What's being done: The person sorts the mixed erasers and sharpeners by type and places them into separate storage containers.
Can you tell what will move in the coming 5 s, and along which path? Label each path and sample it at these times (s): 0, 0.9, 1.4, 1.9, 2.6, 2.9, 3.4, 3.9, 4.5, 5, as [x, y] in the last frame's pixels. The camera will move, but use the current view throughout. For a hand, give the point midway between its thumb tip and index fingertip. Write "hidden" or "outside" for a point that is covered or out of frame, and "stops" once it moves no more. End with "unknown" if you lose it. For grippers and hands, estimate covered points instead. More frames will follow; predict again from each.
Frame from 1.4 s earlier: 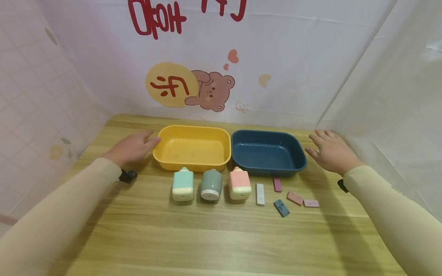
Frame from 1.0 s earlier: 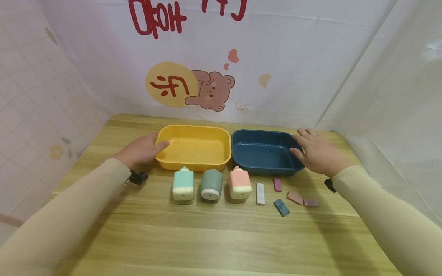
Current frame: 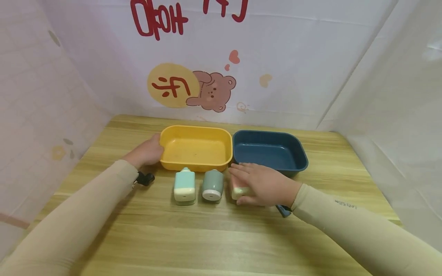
pink and cream pencil sharpener: [240, 187] [239, 188] [239, 189] [239, 178] [232, 154] [224, 146] [203, 139] [187, 139] [177, 145] [177, 146]
right hand: [233, 186] [234, 189] [235, 190] [235, 180] [230, 152] [220, 144] [196, 136] [180, 136] [171, 143] [170, 145]

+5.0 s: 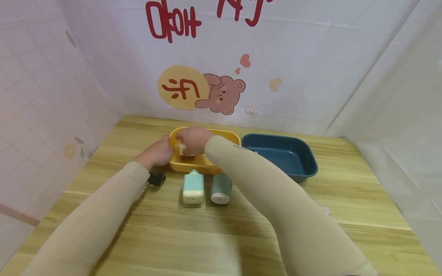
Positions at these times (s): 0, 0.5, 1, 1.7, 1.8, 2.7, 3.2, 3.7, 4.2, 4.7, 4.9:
right hand: [179, 146] [179, 146] [179, 147] [179, 147] [179, 147] [184, 141] [200, 158] [209, 187] [216, 196] stops

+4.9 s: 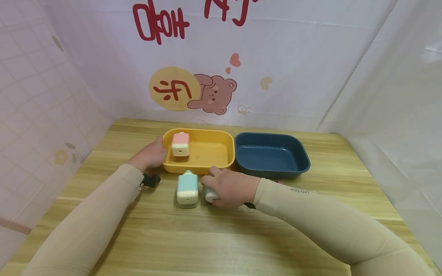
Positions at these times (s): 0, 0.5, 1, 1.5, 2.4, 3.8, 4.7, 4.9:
gray-green round pencil sharpener: [212, 192] [212, 192] [212, 192] [212, 192] [210, 189] [199, 144] [196, 144] [194, 145]
right hand: [208, 195] [208, 195] [208, 195] [207, 195] [204, 190] [193, 144] stops

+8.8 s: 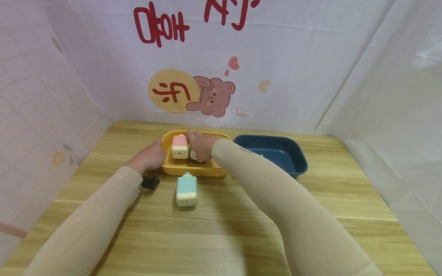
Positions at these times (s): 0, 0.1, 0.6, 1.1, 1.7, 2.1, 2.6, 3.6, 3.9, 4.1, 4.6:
gray-green round pencil sharpener: [193, 152] [194, 152] [196, 152] [198, 150] [201, 147] stops
right hand: [191, 146] [192, 146] [193, 147] [193, 144] [188, 142] [178, 159] [172, 181] [179, 197] stops

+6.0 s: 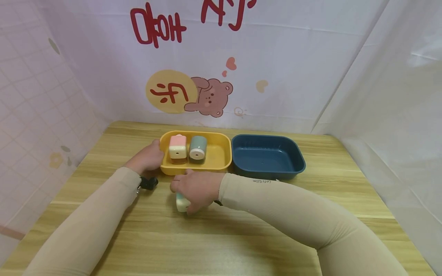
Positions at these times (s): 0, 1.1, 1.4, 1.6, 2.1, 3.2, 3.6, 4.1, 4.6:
mint and cream pencil sharpener: [182, 201] [180, 199] [179, 196] [179, 193] [182, 177] [207, 142] [212, 141] [213, 144] [215, 148]
right hand: [180, 204] [178, 202] [177, 199] [175, 196] [178, 179] [203, 144] [209, 142] [211, 145] [213, 148]

